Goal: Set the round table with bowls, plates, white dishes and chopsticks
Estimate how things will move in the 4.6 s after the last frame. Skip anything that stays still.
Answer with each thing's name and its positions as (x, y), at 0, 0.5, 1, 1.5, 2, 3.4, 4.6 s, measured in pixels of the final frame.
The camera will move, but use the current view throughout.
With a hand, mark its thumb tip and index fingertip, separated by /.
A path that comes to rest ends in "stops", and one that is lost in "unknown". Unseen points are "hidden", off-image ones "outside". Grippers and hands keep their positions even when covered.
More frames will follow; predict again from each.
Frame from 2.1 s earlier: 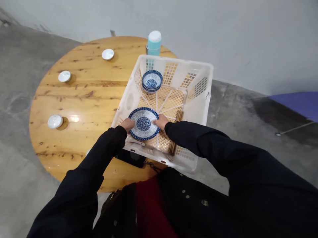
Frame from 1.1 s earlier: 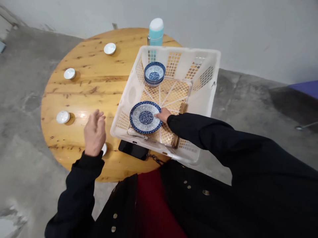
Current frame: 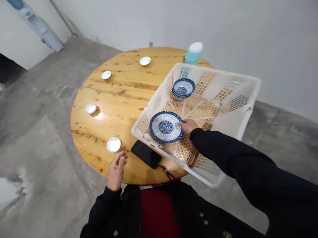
left hand: (125, 155)/(126, 153) (91, 180)/(98, 176) (52, 214)/(62, 209) (43, 184)/(53, 181) (31, 158)/(41, 160) (53, 88)/(59, 92) (82, 57)/(88, 62)
right hand: (178, 124)/(179, 125) (140, 179)/(144, 174) (69, 204)/(78, 200) (63, 177)/(64, 177) (52, 149)/(52, 150) (62, 92)/(62, 92) (86, 68)/(87, 68)

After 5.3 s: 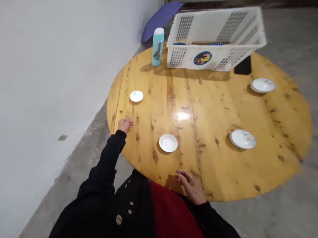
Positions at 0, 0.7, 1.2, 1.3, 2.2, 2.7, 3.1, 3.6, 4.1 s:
small white dish: (137, 96) (139, 94) (168, 138) (170, 142) (169, 144) (165, 148) (161, 171) (203, 231) outside
left hand: (131, 117)/(131, 121) (136, 94)/(137, 96) (161, 130)/(161, 133) (164, 134)/(163, 137) (164, 137)/(163, 134) (163, 141)/(163, 143) (159, 162)/(158, 164) (205, 229)/(202, 230) outside
right hand: (176, 173)/(175, 174) (165, 162)/(165, 166) (175, 139)/(174, 141) (175, 141)/(174, 144) (175, 142)/(181, 142) (173, 149)/(173, 151) (167, 174)/(166, 176) outside outside

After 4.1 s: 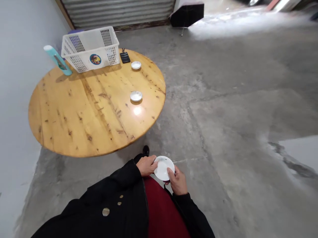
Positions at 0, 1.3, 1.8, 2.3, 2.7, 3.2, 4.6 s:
small white dish: (163, 168) (144, 95) (137, 98) (134, 99) (140, 94) (159, 74) (136, 65)
left hand: (157, 162)/(156, 165) (139, 98)/(141, 101) (135, 100)/(132, 104) (132, 101)/(131, 105) (137, 95)/(138, 98) (156, 74)/(157, 77) (136, 65)/(134, 69)
right hand: (167, 168)/(166, 169) (145, 91)/(147, 94) (138, 93)/(136, 94) (136, 94)/(135, 96) (142, 90)/(142, 92) (161, 71)/(160, 74) (137, 63)/(135, 65)

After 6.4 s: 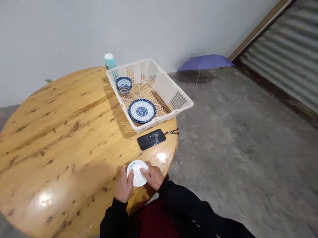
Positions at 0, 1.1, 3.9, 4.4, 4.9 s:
small white dish: (138, 173) (198, 129) hidden hidden (141, 85)
left hand: (130, 170)/(129, 168) (234, 113)/(220, 112) unknown
right hand: (141, 169)/(142, 167) (223, 112)/(211, 113) unknown

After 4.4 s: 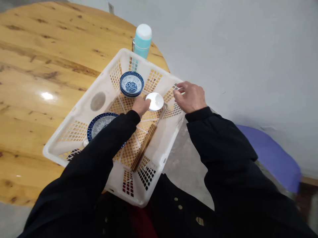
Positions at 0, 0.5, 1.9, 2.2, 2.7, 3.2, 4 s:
right hand: (175, 92)/(174, 89) (191, 173)/(193, 167) outside outside outside outside outside

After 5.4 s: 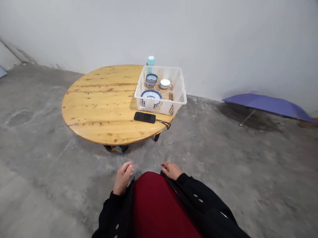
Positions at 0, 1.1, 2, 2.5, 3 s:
left hand: (133, 164)/(133, 164) (141, 190)/(143, 186) (145, 179)/(143, 187) (142, 177)/(148, 183) (126, 144)/(129, 145)
right hand: (163, 169)/(160, 167) (164, 183)/(161, 180) (159, 176)/(153, 179) (152, 175)/(152, 182) (167, 152)/(168, 156)

